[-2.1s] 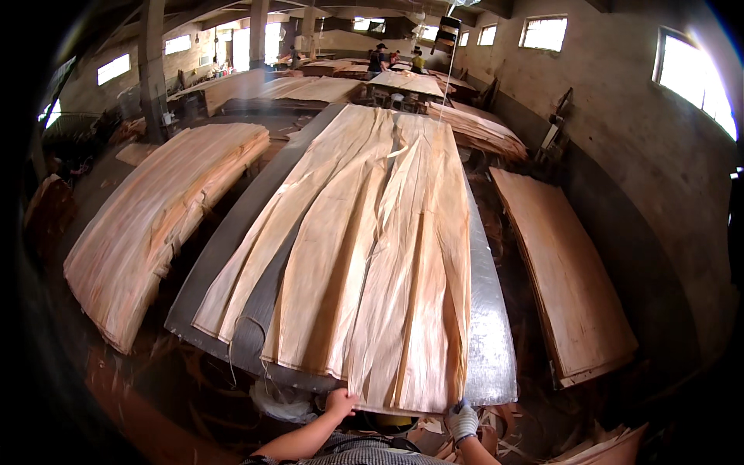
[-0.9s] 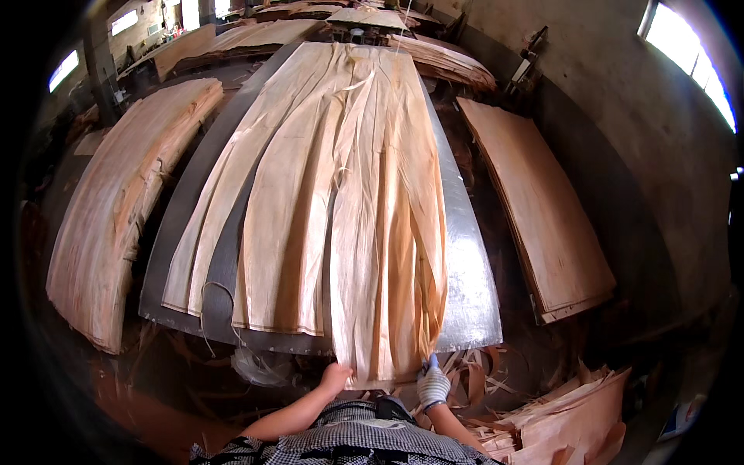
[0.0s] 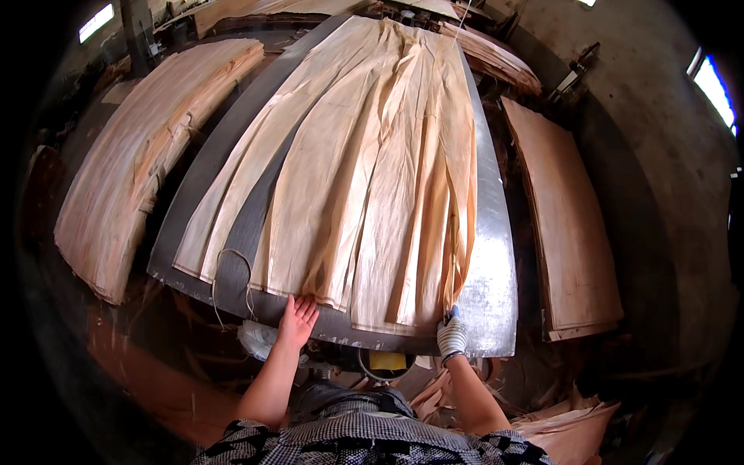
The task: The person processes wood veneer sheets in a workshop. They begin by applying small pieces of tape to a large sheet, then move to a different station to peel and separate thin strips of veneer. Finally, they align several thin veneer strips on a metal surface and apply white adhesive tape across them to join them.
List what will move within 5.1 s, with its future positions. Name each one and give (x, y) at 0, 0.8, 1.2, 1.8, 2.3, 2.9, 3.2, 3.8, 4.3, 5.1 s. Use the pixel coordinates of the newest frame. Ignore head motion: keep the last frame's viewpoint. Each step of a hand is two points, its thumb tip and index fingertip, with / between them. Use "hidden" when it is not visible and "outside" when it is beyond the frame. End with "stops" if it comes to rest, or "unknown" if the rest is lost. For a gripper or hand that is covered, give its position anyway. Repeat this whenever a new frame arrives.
creased pale veneer sheet: (421, 169) (420, 173) (416, 194) (425, 203) (422, 198) (407, 198) (412, 189) stops
wide pale veneer sheet: (322, 163) (311, 176) (311, 192) (318, 187) (310, 191) (303, 198) (302, 192) stops
long white tape strip: hidden hidden hidden hidden hidden hidden (293, 390) (337, 361) (340, 367) (462, 392)
small black knife: hidden hidden hidden hidden hidden hidden hidden (369, 401) (387, 384) hidden
left hand: (287, 296)/(302, 299) (279, 294)/(275, 282) (276, 294)/(276, 288) (298, 294)/(291, 288) (296, 301)/(291, 298) (318, 312)/(320, 316) (287, 356)/(286, 355) (338, 419)/(342, 416) (341, 359)/(358, 357) (387, 381)/(384, 355)
right hand: (443, 321)/(452, 306) (446, 310)/(457, 299) (454, 314)/(462, 308) (456, 321)/(457, 322) (456, 323)/(460, 316) (471, 336)/(475, 325) (457, 380)/(456, 375) (352, 376)/(345, 373) (375, 383)/(372, 381) (537, 418)/(537, 418)

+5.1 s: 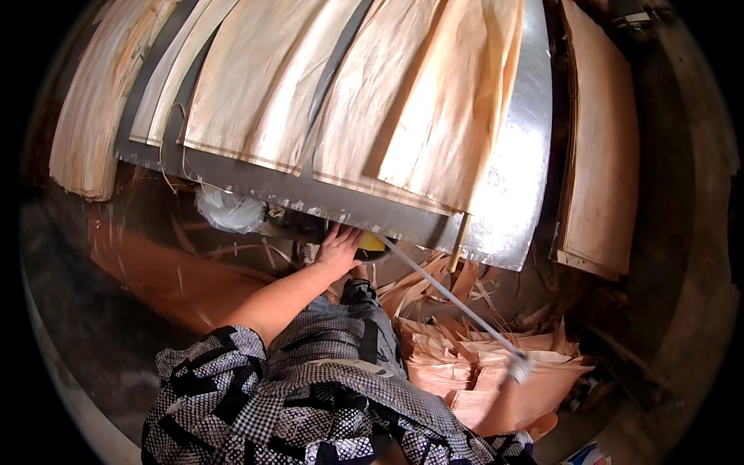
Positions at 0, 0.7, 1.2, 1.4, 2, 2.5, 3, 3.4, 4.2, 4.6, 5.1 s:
creased pale veneer sheet: (432, 64) (432, 64) (432, 64) (432, 64) (432, 64) (432, 64) (432, 64) (432, 64) (441, 35) (443, 32) (430, 33)
wide pale veneer sheet: (273, 58) (273, 58) (295, 2) (287, 11) (289, 7) (286, 26) (283, 14) (293, 6) (302, 6) (302, 6) (290, 19)
long white tape strip: (448, 296) (327, 246) (348, 281) (357, 281) (348, 255) (334, 246) (337, 244) (344, 235) (351, 228) stops
small black knife: hidden hidden (360, 324) (367, 336) (375, 302) (369, 293) hidden hidden hidden hidden hidden
left hand: (362, 263)/(363, 230) (389, 292)/(390, 289) (284, 104)/(282, 74) (263, 114)/(258, 84) (310, 152)/(321, 120) (296, 199)/(309, 170) (334, 137)/(348, 111) (355, 72)/(350, 54) (368, 29)/(366, 26) (366, 47)/(377, 37) (349, 77)/(351, 54)
right hand: (518, 354)/(518, 355) (402, 286)/(409, 276) (403, 291)/(403, 289) (400, 299)/(402, 299) (385, 258)/(386, 260) (366, 243)/(370, 232) (358, 210)/(360, 205) (362, 187)/(362, 188) (357, 192)/(358, 195) (359, 193)/(358, 194) (361, 197)/(362, 194)

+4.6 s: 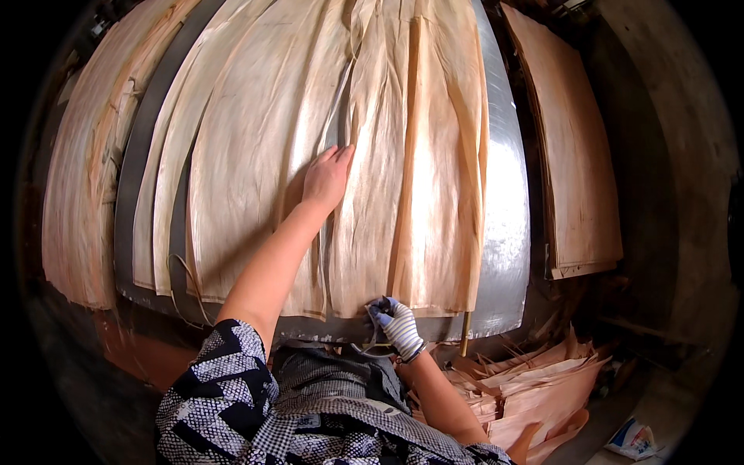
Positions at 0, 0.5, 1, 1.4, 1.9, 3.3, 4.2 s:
creased pale veneer sheet: (413, 128) (406, 140) (410, 141) (410, 144) (419, 120) stops
wide pale veneer sheet: (265, 128) (258, 149) (256, 170) (249, 189) (250, 191) (251, 180) (259, 160)
long white tape strip: (372, 339) (372, 340) (352, 339) (350, 348) (352, 350) (355, 345) (372, 313)
left hand: (341, 164)/(349, 149) (335, 206)/(330, 180) (333, 303)/(338, 278) (324, 336)/(331, 315) (328, 338)/(328, 312) (329, 327)/(331, 303) (345, 249)/(331, 216)
right hand: (371, 310)/(370, 309) (373, 313)/(373, 309) (349, 308)/(348, 301) (348, 325)/(344, 309) (350, 318)/(349, 313) (347, 300)/(360, 287) (370, 241)/(370, 241)

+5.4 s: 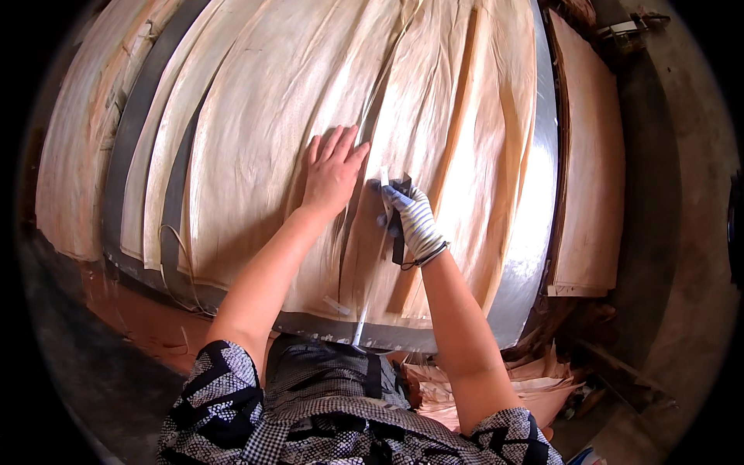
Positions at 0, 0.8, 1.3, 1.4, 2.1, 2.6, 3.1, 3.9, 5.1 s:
wide pale veneer sheet: (296, 99) (298, 101) (293, 102) (294, 103) (290, 108) (290, 102) (387, 2) stops
long white tape strip: (373, 273) (373, 277) (372, 280) (372, 281) (361, 307) (367, 285) (372, 293) (451, 383) (595, 325)
small black knife: (399, 232) (398, 234) (397, 234) (397, 234) (393, 236) (368, 173) (426, 289) (481, 409) hidden
left hand: (358, 166)/(366, 146) (370, 168)/(366, 169) (373, 166)/(364, 161) (372, 167)/(363, 161) (347, 238)/(345, 212) (351, 233)/(347, 203) (359, 217)/(360, 187) (422, 333)/(431, 320) (585, 240)/(588, 231)
right hand: (386, 189)/(381, 187) (390, 188)/(386, 190) (394, 187)/(385, 189) (393, 187)/(385, 190) (371, 193)/(370, 194) (354, 186)/(366, 186) (380, 193)/(389, 193) (489, 393)/(488, 389) (599, 323)/(595, 324)

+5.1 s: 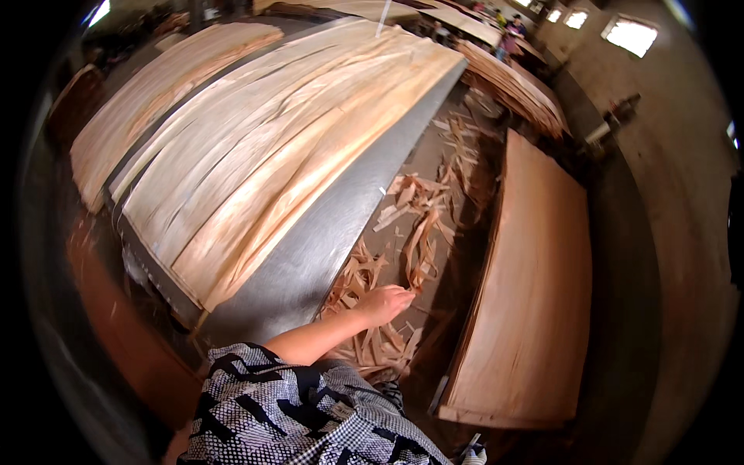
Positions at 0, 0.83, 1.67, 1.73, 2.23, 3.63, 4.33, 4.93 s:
creased pale veneer sheet: (320, 145) (311, 137) (320, 129) (314, 133) (303, 146) (307, 166) (307, 166) (312, 159)
long white tape strip: (471, 444) (473, 232) (384, 107) (370, 109) (354, 110) (354, 107) (347, 103) (336, 112)
thin veneer sliver: hidden hidden (309, 69) (309, 69) (309, 69) (248, 96) (243, 133) (243, 133)
left hand: (403, 304)/(412, 296) (327, 192)/(323, 182) (280, 185)/(267, 181) (277, 186)/(264, 182) (249, 164)/(235, 155) (195, 119)/(197, 124) (193, 171)/(183, 160) (295, 137)/(281, 128)
right hand: (477, 442)/(471, 442) (501, 215)/(503, 217) (336, 94)/(337, 95) (322, 94)/(322, 96) (305, 102)/(303, 102) (314, 100)/(311, 99) (308, 98)/(304, 99) (292, 115)/(291, 117)

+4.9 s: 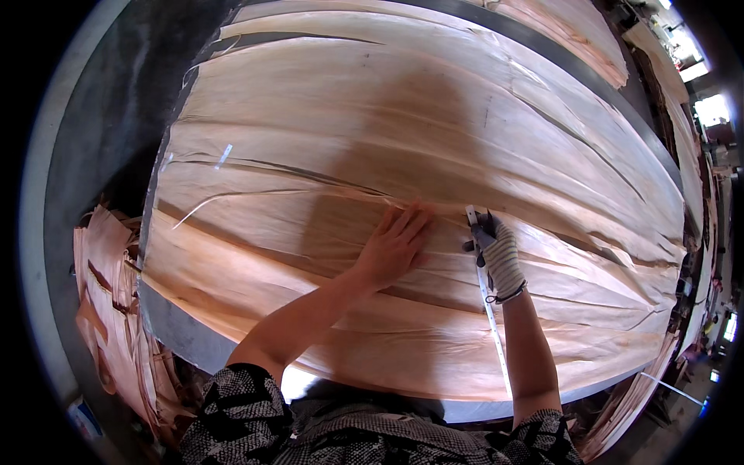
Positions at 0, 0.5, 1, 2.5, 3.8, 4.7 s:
creased pale veneer sheet: (413, 285) (389, 283) (406, 275) (389, 281) (379, 280) (363, 278)
long white tape strip: (492, 320) (489, 320) (486, 318) (464, 301) (409, 275) (376, 234)
small black knife: (488, 227) (481, 253) (481, 230) hidden (402, 210) (366, 179)
left hand: (426, 258)/(434, 222) (358, 250)/(351, 210) (379, 227)/(374, 190) (319, 220)/(317, 183) (324, 205)/(322, 174) (323, 212)/(320, 176)
right hand: (474, 226)/(472, 224) (474, 218)/(475, 215) (470, 219)/(468, 216) (461, 214)/(459, 211) (389, 214)/(387, 210) (347, 176)/(348, 180)

